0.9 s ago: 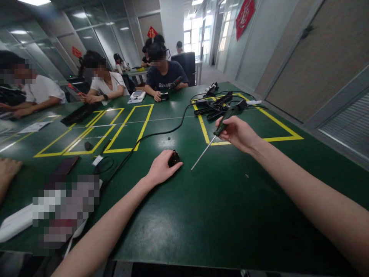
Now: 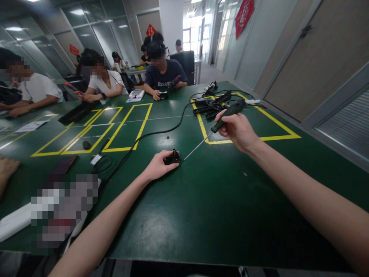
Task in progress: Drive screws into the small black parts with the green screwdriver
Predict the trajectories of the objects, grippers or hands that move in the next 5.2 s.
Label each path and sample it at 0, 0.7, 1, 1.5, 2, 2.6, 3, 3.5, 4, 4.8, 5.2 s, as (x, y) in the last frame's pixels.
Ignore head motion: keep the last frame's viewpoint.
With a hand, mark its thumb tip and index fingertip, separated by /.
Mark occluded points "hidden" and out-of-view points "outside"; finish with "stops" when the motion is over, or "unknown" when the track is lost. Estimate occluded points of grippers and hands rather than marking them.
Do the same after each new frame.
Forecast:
green-handled screwdriver: (216, 128) (223, 125) (222, 127) (221, 129) (223, 130) (223, 131) (223, 131) (223, 131) (223, 131) (227, 127) (231, 129)
small black plug part: (172, 158) (179, 158) (178, 158) (179, 158) (179, 157) (179, 156) (178, 156) (179, 156) (179, 156) (184, 156) (184, 155)
left hand: (178, 165)/(180, 156) (185, 164)/(186, 157) (183, 165)/(185, 158) (183, 164)/(183, 158) (182, 164)/(181, 157) (183, 164)/(181, 157) (183, 164)/(181, 157) (182, 164)/(181, 156) (183, 164)/(181, 156) (188, 163)/(186, 156) (188, 163)/(185, 156)
right hand: (218, 119)/(217, 122) (225, 117)/(224, 119) (225, 121)/(222, 123) (224, 122)/(221, 124) (221, 115)/(221, 125) (222, 120)/(223, 126) (223, 115)/(221, 128) (224, 115)/(222, 127) (221, 118)/(224, 127) (227, 114)/(228, 122) (233, 112)/(230, 126)

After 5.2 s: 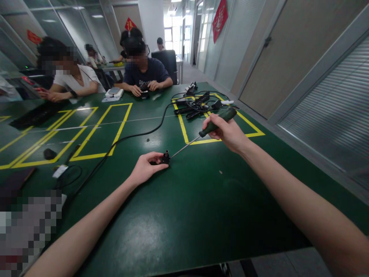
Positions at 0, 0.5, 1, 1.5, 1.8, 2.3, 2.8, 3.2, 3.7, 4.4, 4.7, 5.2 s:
right hand: (206, 115)/(205, 128) (201, 123)/(204, 126) (201, 123)/(204, 126) (201, 124)/(205, 125) (202, 114)/(202, 125) (204, 119)/(203, 123) (211, 117)/(210, 121) (210, 119)/(209, 123) (205, 121)/(205, 125) (202, 120)/(203, 132) (205, 120)/(207, 129) (203, 129)/(203, 131)

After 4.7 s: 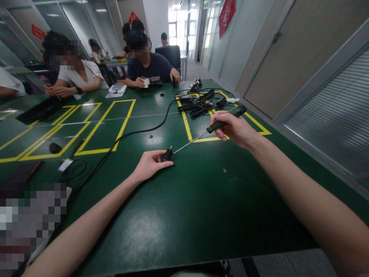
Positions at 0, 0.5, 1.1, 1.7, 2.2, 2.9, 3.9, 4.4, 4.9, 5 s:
green-handled screwdriver: (213, 128) (209, 130) (208, 132) (209, 132) (210, 132) (210, 132) (211, 132) (208, 130) (210, 135) (210, 133)
left hand: (173, 163)/(171, 156) (172, 163)/(169, 156) (173, 164)/(165, 160) stops
right hand: (211, 117)/(212, 126) (208, 126)/(208, 128) (207, 125)/(206, 128) (206, 128)/(209, 129) (208, 130)/(207, 130) (207, 137)/(208, 133) (199, 136)/(206, 135) (198, 129)/(201, 130) (200, 132)/(201, 136) (199, 131)/(201, 134)

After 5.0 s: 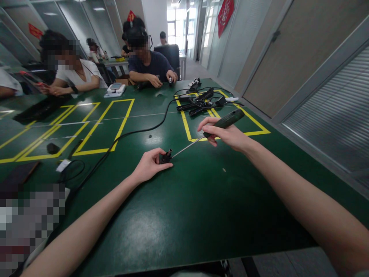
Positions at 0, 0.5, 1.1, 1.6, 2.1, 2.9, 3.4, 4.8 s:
right hand: (198, 131)/(200, 133) (203, 135)/(205, 134) (199, 128)/(202, 131) (199, 130)/(204, 133) (202, 134)/(204, 135) (198, 131)/(203, 134) (202, 126)/(200, 128) (200, 120)/(212, 128)

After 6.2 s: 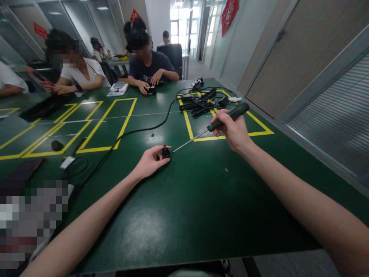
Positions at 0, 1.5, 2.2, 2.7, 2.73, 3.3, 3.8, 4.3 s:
right hand: (213, 110)/(214, 122) (203, 125)/(207, 126) (206, 123)/(206, 126) (208, 115)/(208, 127) (208, 115)/(208, 126) (209, 116)/(209, 124) (207, 118)/(208, 127) (209, 114)/(209, 127)

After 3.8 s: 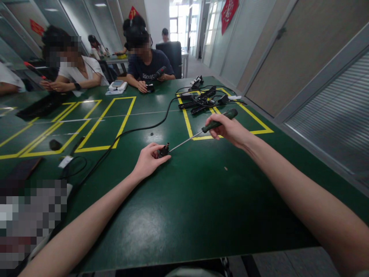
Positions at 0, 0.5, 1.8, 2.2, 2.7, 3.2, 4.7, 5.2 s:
green-handled screwdriver: (208, 128) (208, 128) (207, 128) (207, 128) (207, 126) (210, 125) (227, 132) (225, 130)
small black plug part: (164, 151) (164, 151) (164, 151) (164, 151) (164, 151) (165, 151) hidden (90, 141)
right hand: (206, 116)/(208, 126) (209, 112)/(208, 126) (208, 122)/(208, 125) (206, 116)/(209, 125) (208, 117)/(206, 121) (214, 119)/(214, 118) (219, 112)/(220, 122) (220, 111)/(222, 122)

